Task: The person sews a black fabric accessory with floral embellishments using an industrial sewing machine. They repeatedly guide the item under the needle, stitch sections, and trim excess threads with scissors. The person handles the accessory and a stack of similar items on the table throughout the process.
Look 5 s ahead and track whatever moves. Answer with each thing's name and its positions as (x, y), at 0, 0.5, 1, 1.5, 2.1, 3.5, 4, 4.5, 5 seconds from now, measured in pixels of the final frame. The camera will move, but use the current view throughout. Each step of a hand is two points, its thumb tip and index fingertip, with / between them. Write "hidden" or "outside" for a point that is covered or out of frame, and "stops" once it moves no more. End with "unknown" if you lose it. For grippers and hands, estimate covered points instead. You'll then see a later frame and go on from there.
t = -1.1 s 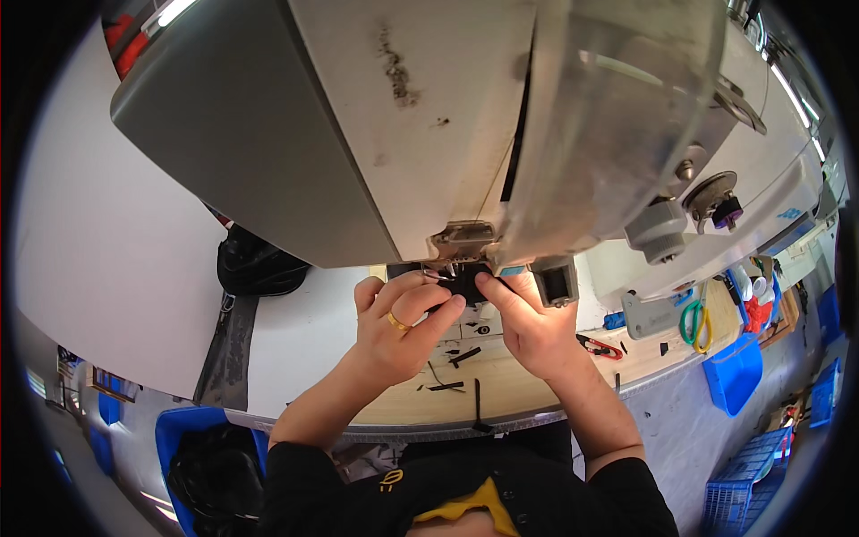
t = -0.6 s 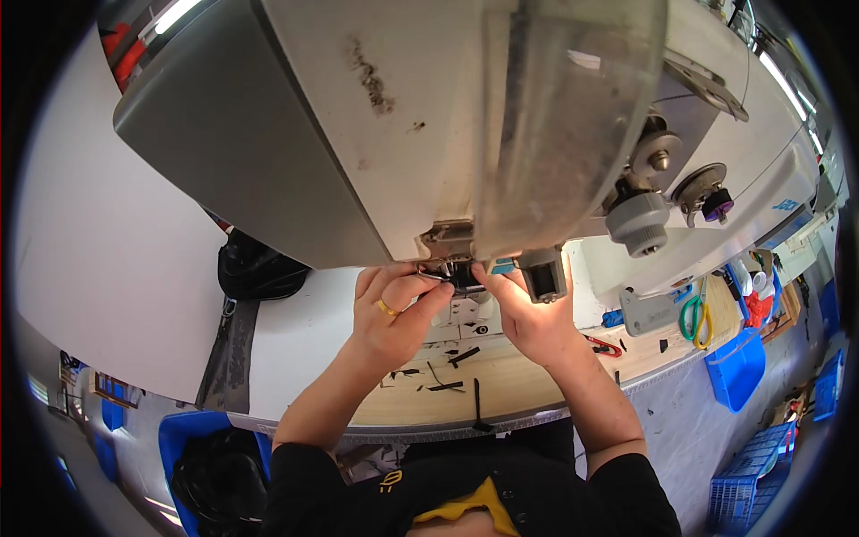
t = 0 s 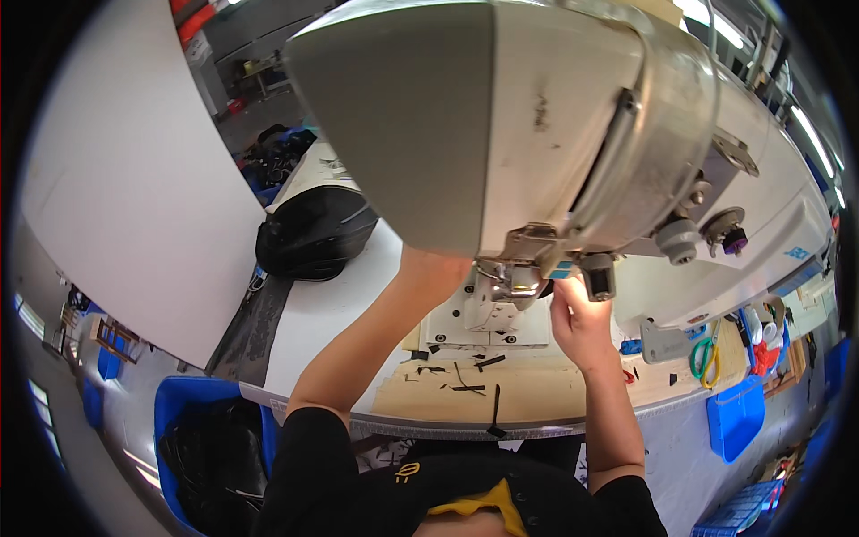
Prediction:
black shoe upper with floral embellishments: (542, 287) (405, 229) (414, 285) (413, 284) (372, 237) (311, 228) stops
black shoe upper with floral embellishments: hidden (445, 181) (445, 181) (445, 181) (445, 181) (510, 172) (549, 174) (593, 343) (554, 456)
red-handled thread snips: (628, 377) (604, 369) (590, 363) (538, 364) (462, 361) hidden hidden hidden hidden
left hand: (464, 240)/(472, 222) (371, 225)/(368, 219) (364, 281)/(371, 283) (388, 324)/(389, 319) (304, 169)/(302, 161) (413, 309)/(415, 301) (408, 299)/(409, 293) (408, 308)/(408, 303) (530, 378)/(539, 334)
right hand: (558, 300)/(551, 282) (582, 325)/(583, 306) (597, 364)/(593, 354) (391, 326)/(401, 314) (466, 367)/(475, 349) (530, 179)/(535, 179) (572, 149)/(575, 148) (654, 313)/(655, 308) (583, 423)/(586, 422)

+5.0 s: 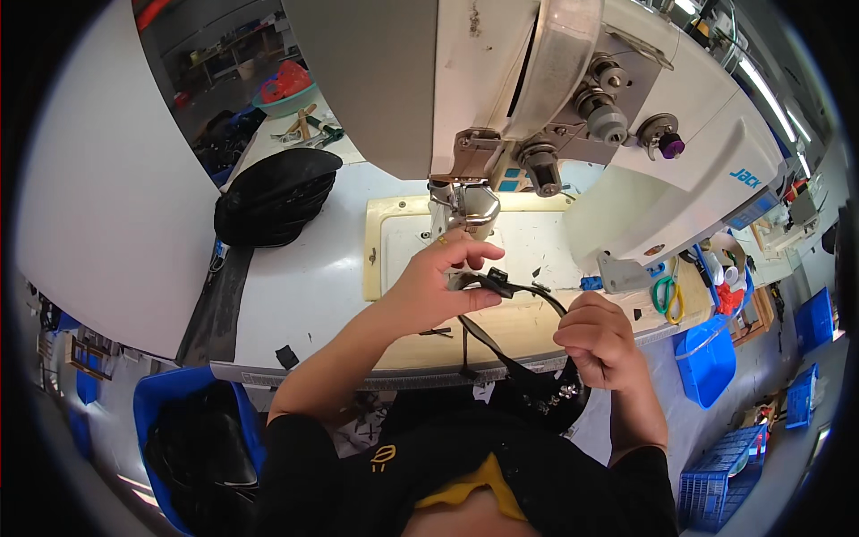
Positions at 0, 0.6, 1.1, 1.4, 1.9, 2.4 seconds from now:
black shoe upper with floral embellishments: (530, 369) (467, 325) (482, 277) (483, 263) (484, 265) (490, 270)
red-handled thread snips: hidden hidden (510, 284) (508, 270) (506, 269) (504, 264)
left hand: (495, 305)/(498, 262) (439, 332)/(459, 317) (425, 266)/(451, 258) (422, 257)/(449, 246) (433, 254)/(450, 244) (434, 254)/(453, 241)
right hand: (553, 343)/(557, 336) (496, 321)/(475, 292) (512, 267)/(494, 238) (507, 254)/(493, 235) (504, 253)/(492, 229) (510, 250)/(493, 219)

